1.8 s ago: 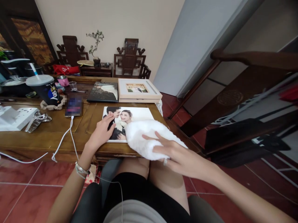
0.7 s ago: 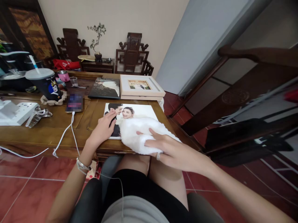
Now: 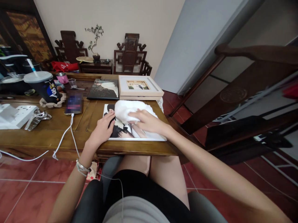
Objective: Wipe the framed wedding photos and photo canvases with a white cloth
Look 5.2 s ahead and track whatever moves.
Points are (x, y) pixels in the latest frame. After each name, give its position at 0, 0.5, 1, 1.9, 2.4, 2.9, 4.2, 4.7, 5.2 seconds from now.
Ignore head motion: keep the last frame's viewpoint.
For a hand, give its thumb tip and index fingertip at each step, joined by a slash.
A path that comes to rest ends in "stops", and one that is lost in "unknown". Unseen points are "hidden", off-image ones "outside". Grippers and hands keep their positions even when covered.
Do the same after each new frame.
white fluffy cloth: (132, 111) (148, 124) (127, 127) (117, 104) (152, 108) (158, 135) (144, 112) (149, 126) (136, 111)
left hand: (115, 121)/(119, 114) (115, 121)/(118, 114) (112, 113)/(116, 106) (118, 122)/(120, 117) stops
right hand: (135, 122)/(129, 125) (157, 134)/(155, 138) (136, 142)/(121, 144) (115, 111)/(113, 112) (150, 111)/(153, 114) (168, 150)/(171, 154) (146, 119)/(149, 122) (158, 141)/(148, 143) (139, 120)/(134, 122)

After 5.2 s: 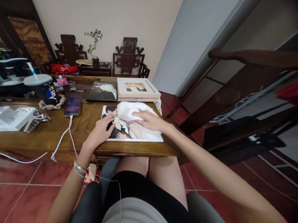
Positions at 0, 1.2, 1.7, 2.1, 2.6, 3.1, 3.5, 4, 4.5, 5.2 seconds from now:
white fluffy cloth: (133, 112) (127, 105) (140, 141) (140, 113) (128, 133) (137, 112) (116, 105) (150, 113) (147, 124) (149, 128)
left hand: (115, 124)/(118, 119) (112, 122)/(116, 115) (112, 122)/(116, 114) (112, 121)/(117, 114) (114, 118)/(115, 111) (115, 123)/(118, 116) stops
right hand: (137, 121)/(132, 124) (126, 112)/(123, 114) (152, 156)/(143, 160) (140, 121)/(137, 124) (140, 148)/(129, 150) (134, 118)/(135, 121) (112, 111)/(111, 112) (149, 120)/(152, 124) (154, 135)/(155, 138) (159, 144)/(155, 148)

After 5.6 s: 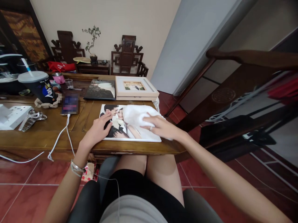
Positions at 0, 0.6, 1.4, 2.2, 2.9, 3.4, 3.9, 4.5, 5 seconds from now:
white fluffy cloth: (141, 116) (144, 126) (132, 106) (129, 107) (137, 134) (135, 110) (132, 136) (125, 106) (127, 105)
right hand: (143, 127)/(145, 130) (154, 140)/(149, 145) (132, 114)/(128, 116) (128, 117)/(125, 119) (147, 151)/(138, 156) (133, 121)/(127, 121) (146, 152)/(133, 156) (122, 114)/(121, 117) (124, 111)/(125, 113)

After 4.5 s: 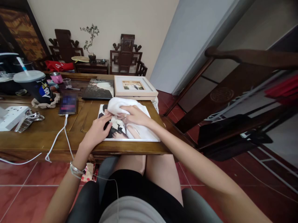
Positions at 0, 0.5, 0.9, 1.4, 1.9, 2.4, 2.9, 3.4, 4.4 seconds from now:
white fluffy cloth: (124, 107) (126, 105) (146, 111) (143, 123) (140, 107) (147, 140) (137, 104) (146, 133) (137, 116)
right hand: (121, 115)/(119, 117) (123, 111)/(124, 114) (143, 118)/(149, 121) (148, 133)/(156, 137) (138, 112)/(145, 114) (163, 158)/(161, 164) (136, 110)/(142, 112) (156, 149)/(156, 156) (138, 126)/(142, 130)

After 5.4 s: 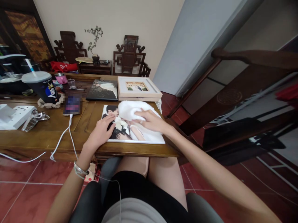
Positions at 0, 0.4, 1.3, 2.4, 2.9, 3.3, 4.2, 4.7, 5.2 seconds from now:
white fluffy cloth: (135, 111) (144, 140) (139, 134) (139, 134) (123, 104) (130, 105) (146, 115) (148, 121) (143, 116)
right hand: (135, 120)/(137, 124) (155, 157)/(150, 164) (148, 149)/(140, 154) (148, 147)/(147, 154) (116, 106)/(116, 109) (127, 110)/(128, 112) (145, 122)/(152, 125) (150, 131)/(155, 135) (145, 125)/(151, 128)

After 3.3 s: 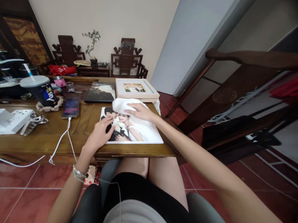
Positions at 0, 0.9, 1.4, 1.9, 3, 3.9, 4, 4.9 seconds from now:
white fluffy cloth: (128, 107) (143, 116) (146, 122) (141, 117) (138, 109) (136, 116) (134, 107) (131, 112)
right hand: (125, 111)/(126, 113) (143, 122)/(150, 126) (148, 132)/(153, 136) (143, 126)/(149, 129) (135, 114)/(140, 117) (135, 125)/(134, 127) (132, 115)/(130, 118) (130, 120)/(127, 122)

